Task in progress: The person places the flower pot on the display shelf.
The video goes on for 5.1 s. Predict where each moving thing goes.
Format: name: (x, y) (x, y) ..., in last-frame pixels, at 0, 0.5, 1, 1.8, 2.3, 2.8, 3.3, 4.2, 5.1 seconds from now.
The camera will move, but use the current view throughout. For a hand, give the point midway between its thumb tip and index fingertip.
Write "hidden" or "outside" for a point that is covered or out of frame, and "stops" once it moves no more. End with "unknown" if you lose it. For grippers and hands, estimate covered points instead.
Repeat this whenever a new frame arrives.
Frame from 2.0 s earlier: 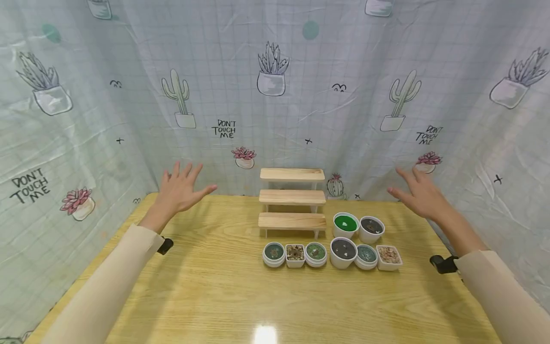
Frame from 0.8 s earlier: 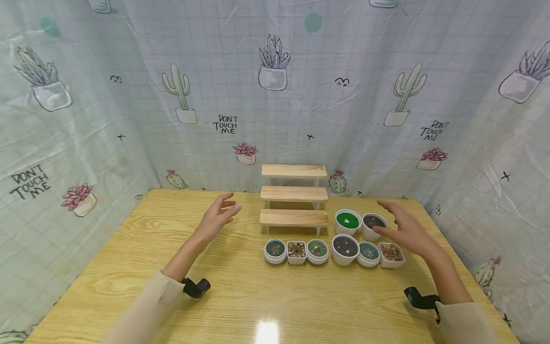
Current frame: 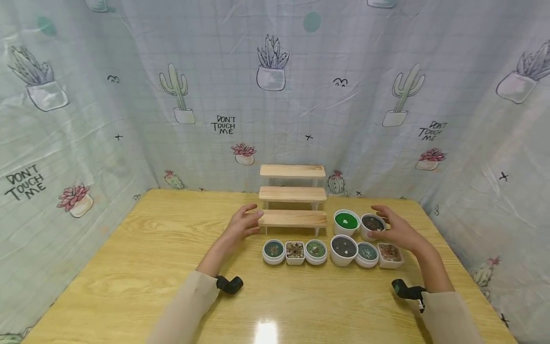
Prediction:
round white pot with brown soil: (372, 226) (372, 227) (372, 226) (378, 219) (380, 213) (372, 208) (363, 199) (337, 182) (309, 169)
right hand: (367, 220) (366, 222) (367, 222) (375, 214) (377, 207) (369, 204) (358, 196) (333, 178) (306, 165)

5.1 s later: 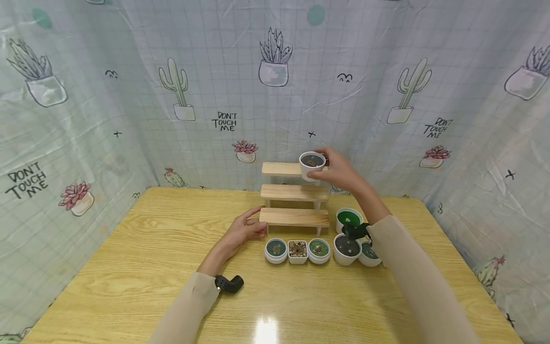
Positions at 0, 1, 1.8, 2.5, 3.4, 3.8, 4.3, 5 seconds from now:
round white pot with brown soil: (312, 166) (286, 159) (279, 159) stops
right hand: (309, 163) (283, 154) (277, 154) (279, 156) (316, 170) (341, 185) (352, 202) (351, 210)

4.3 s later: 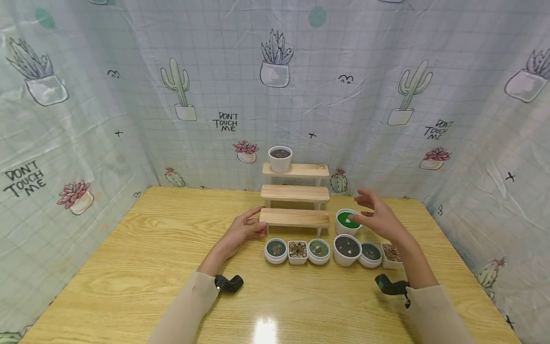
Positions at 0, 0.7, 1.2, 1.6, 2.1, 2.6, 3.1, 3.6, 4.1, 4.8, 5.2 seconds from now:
round white pot with bright green filling: (348, 223) (348, 223) (348, 223) (350, 224) (349, 223) (349, 224) (349, 223) (350, 222) (356, 218) (358, 210) (356, 207)
right hand: (352, 203) (351, 211) (348, 218) (348, 219) (348, 220) (347, 221) (345, 221) (347, 219) (352, 214) (355, 205) (353, 201)

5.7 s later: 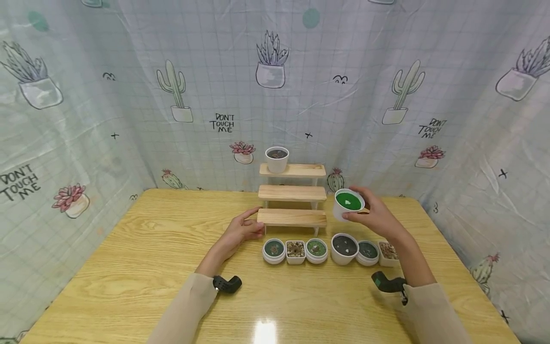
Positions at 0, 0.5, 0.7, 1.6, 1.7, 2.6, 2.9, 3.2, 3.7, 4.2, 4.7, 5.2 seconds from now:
round white pot with bright green filling: (348, 205) (344, 201) (342, 196) (329, 180) (328, 177) (319, 165) (318, 162) (315, 162) stops
right hand: (346, 201) (341, 196) (339, 191) (327, 174) (325, 171) (316, 158) (315, 156) (313, 155) (311, 154) (310, 153) (310, 156) (313, 157)

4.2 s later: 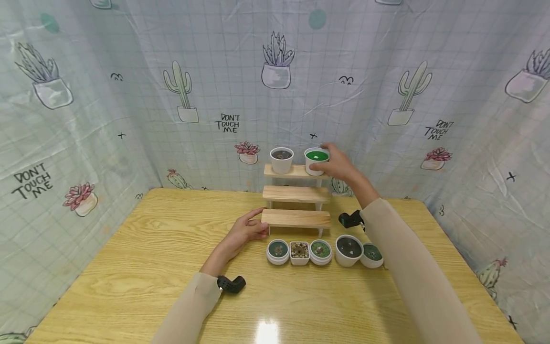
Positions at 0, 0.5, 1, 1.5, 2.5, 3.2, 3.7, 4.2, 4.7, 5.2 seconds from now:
right hand: (315, 154) (315, 156) (318, 158) (329, 167) (379, 213) (393, 241) (399, 252) (396, 256) stops

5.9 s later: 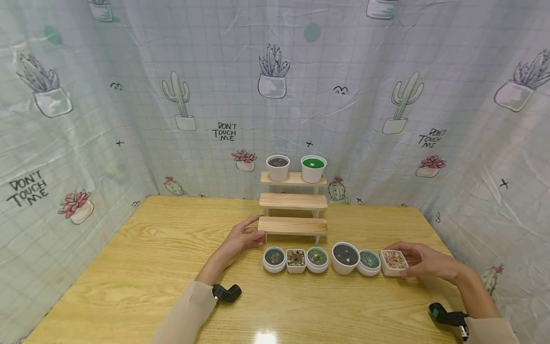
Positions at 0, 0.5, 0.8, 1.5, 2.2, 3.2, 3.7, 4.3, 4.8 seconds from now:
square white pot with pinkish pebbles: (394, 262) (397, 259) (397, 257) (395, 249) (391, 245) (386, 238) (381, 236) (370, 226) (358, 216)
right hand: (392, 262) (396, 259) (395, 256) (392, 248) (387, 244) (383, 237) (378, 235) (367, 225) (355, 216)

